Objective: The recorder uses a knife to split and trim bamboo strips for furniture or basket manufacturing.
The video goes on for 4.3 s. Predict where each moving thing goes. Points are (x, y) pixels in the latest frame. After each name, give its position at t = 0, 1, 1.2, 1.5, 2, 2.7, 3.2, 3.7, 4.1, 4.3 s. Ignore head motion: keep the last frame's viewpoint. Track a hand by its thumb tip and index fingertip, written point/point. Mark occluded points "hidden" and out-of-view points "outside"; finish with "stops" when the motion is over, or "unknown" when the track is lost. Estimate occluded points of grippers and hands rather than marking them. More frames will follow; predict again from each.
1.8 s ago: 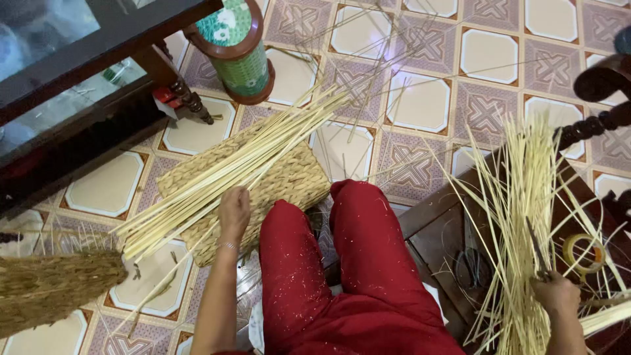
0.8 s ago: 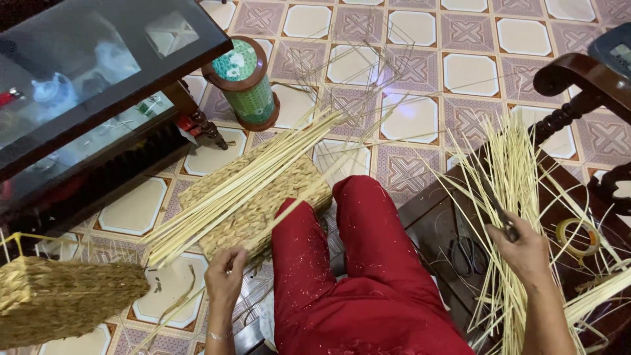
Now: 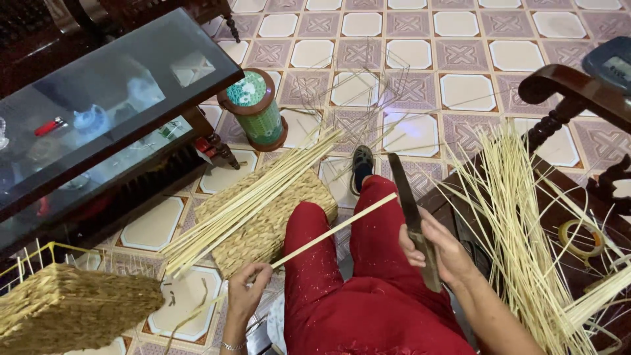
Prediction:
large knife with wooden handle: (414, 223) (362, 240) (360, 244) (363, 251) (366, 255) (361, 255) (381, 242) (369, 251) (360, 246) (388, 231)
long pale bamboo strip: (281, 261) (275, 271) (268, 276) (263, 272) (262, 266) (270, 257) (277, 257) (278, 260) (282, 261) (309, 241)
left hand: (267, 270)/(268, 268) (330, 238)/(334, 239) (331, 242)/(334, 241) (333, 249)/(333, 249) (338, 252)/(337, 251) (345, 257)/(343, 259) (333, 248)/(333, 252) (338, 254)/(337, 256) (347, 249)/(343, 255) (334, 244)/(338, 241)
right hand: (423, 223)/(400, 207) (375, 234)/(339, 231) (375, 237)/(338, 231) (379, 245)/(338, 242) (387, 254)/(343, 247) (379, 257)/(362, 261) (406, 250)/(349, 238) (389, 257)/(342, 245) (375, 247)/(355, 254) (396, 231)/(361, 232)

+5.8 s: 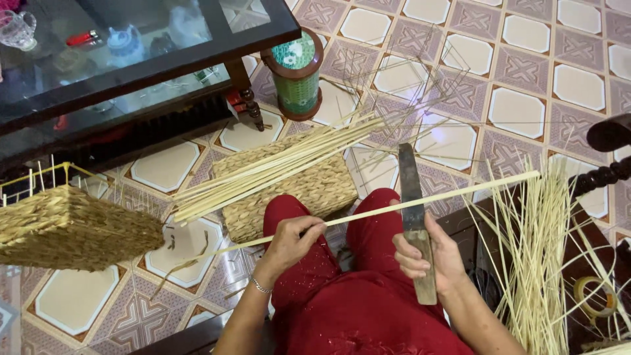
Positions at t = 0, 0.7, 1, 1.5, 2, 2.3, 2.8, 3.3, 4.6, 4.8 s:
large knife with wooden handle: (415, 223) (402, 227) (400, 224) (387, 213) (384, 215) (387, 220) (387, 213) (385, 212) (387, 210) (391, 208)
long pale bamboo strip: (365, 215) (352, 218) (346, 217) (336, 212) (336, 214) (340, 217) (337, 213) (341, 210) stops
right hand: (431, 210)/(393, 203) (415, 214)/(407, 253) (411, 208)/(406, 248) (398, 196)/(396, 237) (394, 197)/(395, 237) (399, 203)/(396, 241) (398, 197)/(395, 234) (394, 194)/(394, 234) (398, 196)/(368, 200) (401, 193)/(379, 209)

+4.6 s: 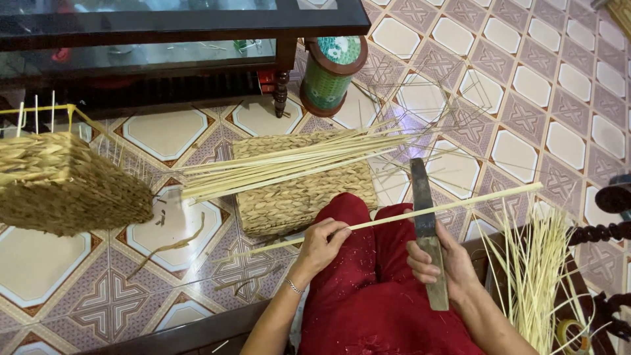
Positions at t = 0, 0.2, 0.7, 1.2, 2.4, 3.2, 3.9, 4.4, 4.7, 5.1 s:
large knife with wooden handle: (427, 233) (425, 230) (425, 229) (429, 233) (434, 238) (418, 223) (441, 239) stops
long pale bamboo strip: (380, 221) (377, 220) (379, 219) (387, 221) (386, 223) (379, 211) (395, 223) (391, 225) (386, 221) (392, 224)
left hand: (348, 230)/(346, 228) (347, 229)/(345, 227) (349, 227)/(348, 226) (354, 228)/(353, 225) (360, 228)/(359, 224) (355, 213)/(351, 214) (371, 223)/(367, 222) stops
right hand: (440, 221)/(409, 219) (438, 219)/(413, 229) (438, 215)/(420, 234) (444, 220)/(414, 226) (446, 227)/(428, 241) (426, 211)/(422, 238) (451, 231)/(426, 227) (451, 234)/(426, 229) (446, 230)/(423, 227) (450, 231)/(444, 261)

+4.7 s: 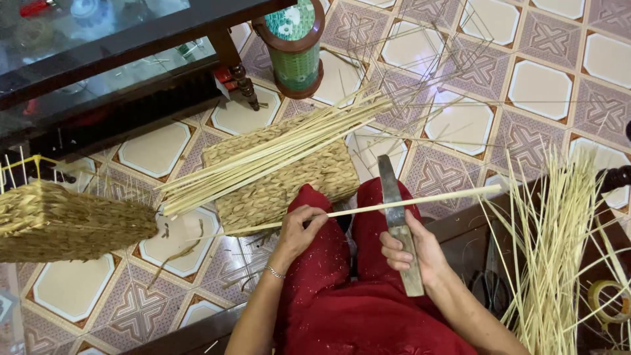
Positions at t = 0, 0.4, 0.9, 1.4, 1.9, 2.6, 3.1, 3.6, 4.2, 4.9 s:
large knife with wooden handle: (398, 225) (397, 230) (400, 237) (399, 234) (387, 204) (355, 191) (362, 156) (307, 161) (296, 181) (435, 92)
long pale bamboo strip: (348, 212) (351, 216) (361, 228) (364, 226) (366, 188) (336, 136) (305, 153) (274, 177) (316, 141) (352, 177)
left hand: (326, 219)/(324, 216) (325, 221)/(324, 219) (326, 235)/(325, 237) (327, 238)/(325, 241) (336, 202)/(336, 202) (340, 142)/(331, 136) (289, 146)/(291, 148) (256, 174)/(261, 168) (279, 210)/(256, 185) (304, 231)/(301, 229)
right hand: (410, 213)/(383, 214) (409, 216)/(403, 252) (417, 231)/(371, 222) (416, 233)/(368, 232) (404, 207)/(362, 187) (352, 165)/(329, 151) (370, 146)/(337, 143) (312, 173)/(313, 145) (299, 194)/(293, 157) (433, 109)/(468, 54)

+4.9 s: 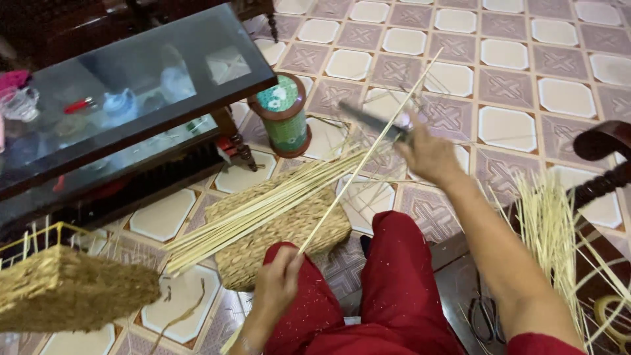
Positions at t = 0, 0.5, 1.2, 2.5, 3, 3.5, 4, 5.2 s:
large knife with wooden handle: (394, 133) (557, 84) (412, 178) (388, 175) (416, 174) (384, 260) (406, 294) (410, 292)
long pale bamboo strip: (335, 204) (301, 210) (287, 225) stops
long pale bamboo strip: hidden hidden hidden (266, 239) (295, 238) (296, 285) (296, 298) (290, 297)
left hand: (300, 255)/(299, 254) (257, 279)/(254, 276) (264, 252)/(263, 247) (233, 268)/(230, 268) (234, 270)/(235, 269) (356, 258)/(357, 255) (379, 290)/(376, 287) (382, 290)/(379, 291)
right hand: (396, 146)/(412, 104) (557, 81)/(574, 63) (420, 176)/(402, 176) (395, 175)/(377, 169) (429, 176)/(412, 188) (402, 258)/(362, 255) (431, 297)/(383, 284) (432, 294)/(385, 285)

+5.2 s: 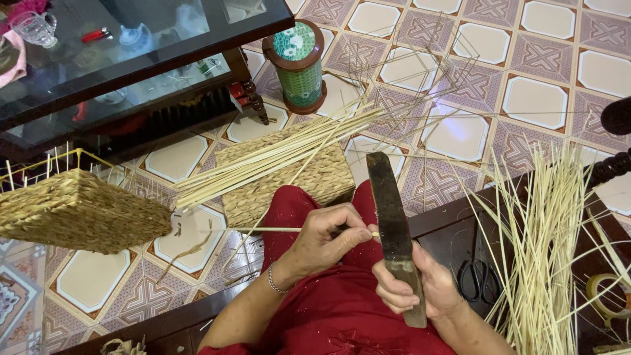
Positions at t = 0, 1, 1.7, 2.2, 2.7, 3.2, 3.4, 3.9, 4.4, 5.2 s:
large knife with wooden handle: (395, 240) (383, 233) (384, 232) (420, 216) (427, 215) (380, 221) (410, 175) (368, 143) (404, 113) outside
long pale bamboo strip: (276, 230) (267, 230) (273, 232) (298, 224) (357, 211) (395, 210) (492, 164) (388, 115) (381, 128) (375, 220)
left hand: (367, 234)/(365, 236) (367, 232)/(364, 232) (368, 232)/(367, 231) (345, 226)/(345, 231) (336, 216)/(337, 219) (360, 214)/(359, 218) (359, 181)/(356, 164) (353, 196)/(340, 162) (329, 187)/(330, 188) (275, 261)/(278, 257)
right hand: (417, 243)/(371, 231) (405, 238)/(374, 232) (404, 235)/(366, 233) (435, 226)/(384, 213) (443, 221)/(399, 212) (398, 219)/(361, 206) (424, 179)/(408, 210) (369, 160)/(374, 126) (404, 128)/(430, 82) outside

